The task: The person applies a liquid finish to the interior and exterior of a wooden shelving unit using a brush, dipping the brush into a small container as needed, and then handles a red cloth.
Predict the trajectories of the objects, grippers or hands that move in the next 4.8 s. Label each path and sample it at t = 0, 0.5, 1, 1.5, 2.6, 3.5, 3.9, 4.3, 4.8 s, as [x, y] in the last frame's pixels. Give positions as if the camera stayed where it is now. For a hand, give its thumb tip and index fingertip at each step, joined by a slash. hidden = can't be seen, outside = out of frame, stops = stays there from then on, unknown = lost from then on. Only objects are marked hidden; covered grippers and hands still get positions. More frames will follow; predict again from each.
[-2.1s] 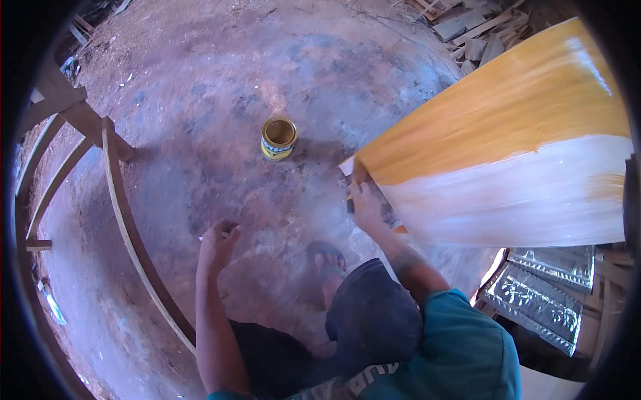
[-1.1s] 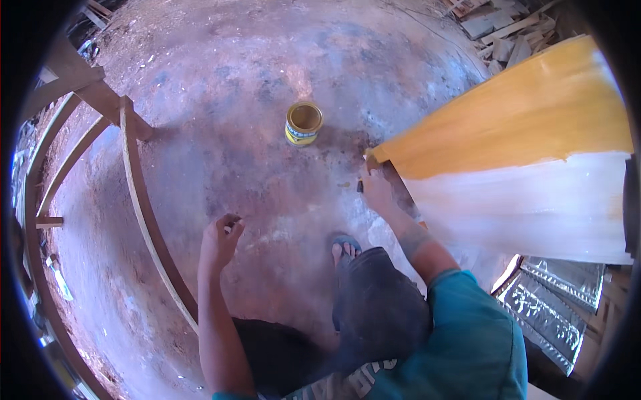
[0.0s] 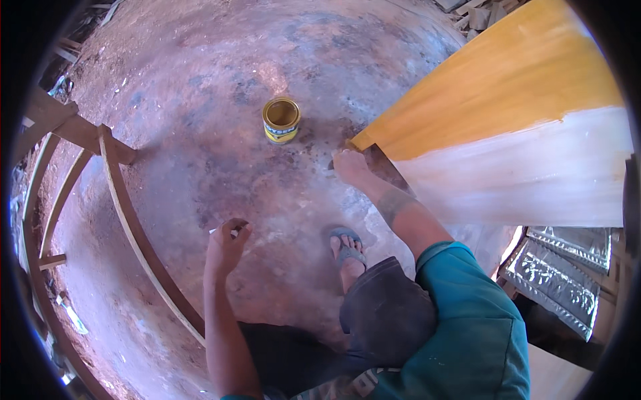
paintbrush with yellow and black handle: [342, 155] [380, 189] [318, 132] [308, 113] [395, 163] [382, 154] [391, 152] [373, 172] [377, 168]
left hand: [248, 227]/[244, 223] [249, 232]/[242, 226] [248, 235]/[244, 229] [250, 239]/[245, 233] [256, 248]/[251, 239] [257, 252]/[252, 245] [257, 254]/[252, 248] [256, 252]/[253, 245] [251, 250]/[248, 245]
right hand: [336, 162]/[339, 163] [369, 200]/[376, 188] [333, 148]/[332, 133] [318, 115]/[310, 106] [393, 161]/[388, 164] [382, 145]/[376, 147] [391, 151]/[385, 154] [379, 171]/[376, 174] [379, 167]/[376, 171]

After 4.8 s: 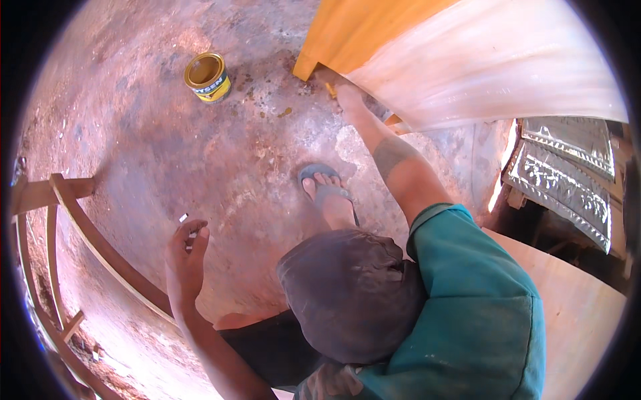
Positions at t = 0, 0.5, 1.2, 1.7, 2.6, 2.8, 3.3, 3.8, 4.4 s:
paintbrush with yellow and black handle: [332, 91] [341, 106] [351, 129] [357, 126] [361, 111] [361, 116] [361, 126] [406, 158] [407, 151]
right hand: [333, 89]/[332, 94] [347, 114]/[343, 117] [351, 130]/[354, 127] [346, 133]/[346, 130] [359, 113]/[359, 117] [356, 114]/[356, 118] [349, 128]/[351, 129] [403, 172]/[402, 163] [397, 170]/[397, 162]

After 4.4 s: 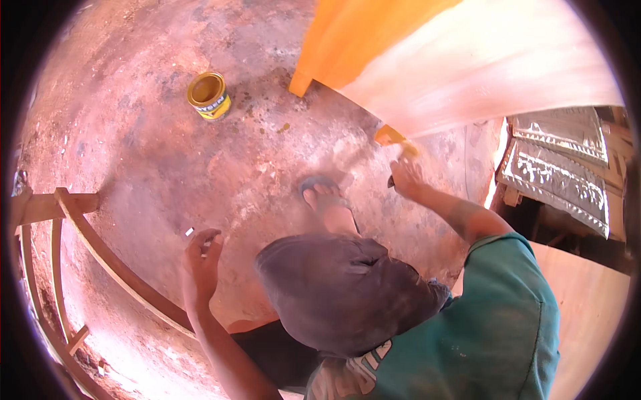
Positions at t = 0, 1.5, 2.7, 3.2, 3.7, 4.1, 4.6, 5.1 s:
paintbrush with yellow and black handle: [403, 160] [392, 160] [234, 74] [281, 74] hidden [368, 117] [486, 59] hidden
left hand: [216, 239]/[215, 235] [215, 236]/[213, 231] [212, 224]/[210, 222] [218, 218]/[214, 214] [217, 210]/[213, 208] stops
right hand: [395, 178]/[394, 170] [386, 172]/[384, 167] [232, 60]/[241, 68] [297, 65]/[289, 70] unknown

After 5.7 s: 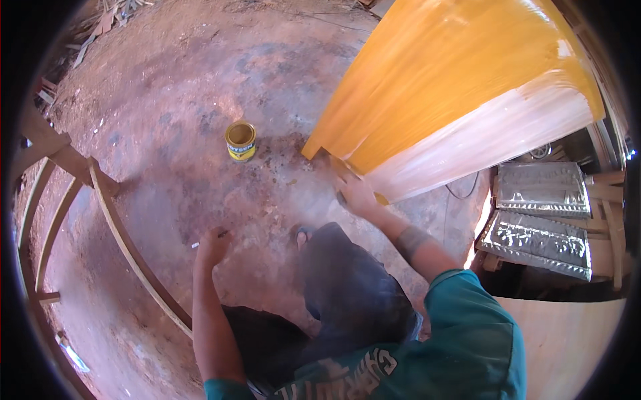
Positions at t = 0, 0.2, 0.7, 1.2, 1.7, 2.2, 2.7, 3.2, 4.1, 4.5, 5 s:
paintbrush with yellow and black handle: [342, 178] [356, 171] [328, 171] [326, 169] [467, 165] [358, 174] [367, 202] [560, 104] [566, 118] outside [546, 141]
right hand: [342, 191]/[341, 183] [363, 189]/[363, 184] [333, 190]/[334, 187] [332, 187]/[334, 186] [453, 182]/[453, 167] [358, 186]/[358, 177] [370, 208]/[366, 203] [541, 115]/[545, 108] [552, 122]/[552, 116] outside [530, 152]/[534, 145]

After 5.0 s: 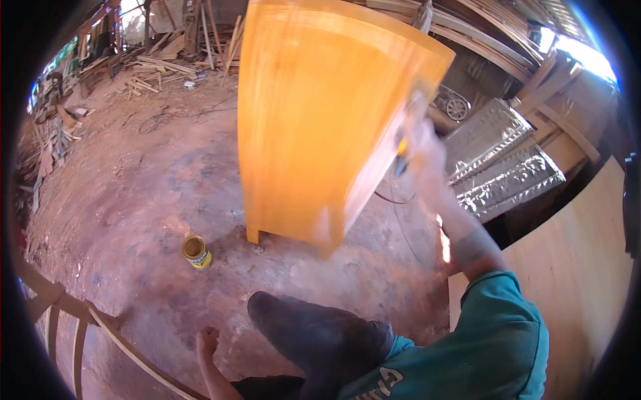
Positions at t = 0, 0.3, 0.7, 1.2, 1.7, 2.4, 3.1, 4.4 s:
paintbrush with yellow and black handle: [411, 125] [404, 177] [385, 207] [435, 148] [442, 130] [217, 250] [205, 238] [340, 255]
right hand: [400, 146]/[402, 136] [406, 186]/[404, 176] [396, 209]/[393, 201] [429, 152]/[430, 149] [428, 143]/[429, 137] [220, 255]/[219, 251] [202, 235]/[206, 240] [351, 260]/[345, 255]

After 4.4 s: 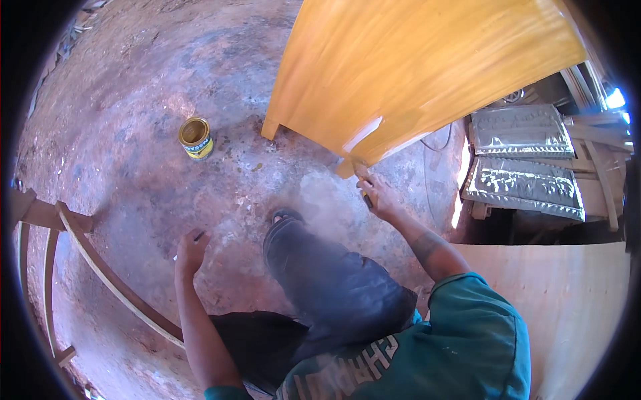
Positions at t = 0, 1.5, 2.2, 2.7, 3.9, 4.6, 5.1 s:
paintbrush with yellow and black handle: [363, 180] [411, 145] [346, 179] [598, 94] hidden [363, 186] [317, 164]
left hand: [206, 235]/[204, 233] [197, 240]/[195, 240] [200, 236]/[198, 236] [197, 236]/[197, 238] [202, 235]/[202, 238] [203, 239]/[201, 241] [191, 175]/[196, 180]
right hand: [373, 189]/[369, 182] [402, 164]/[402, 153] [351, 186]/[348, 180] [584, 102]/[587, 94] unknown

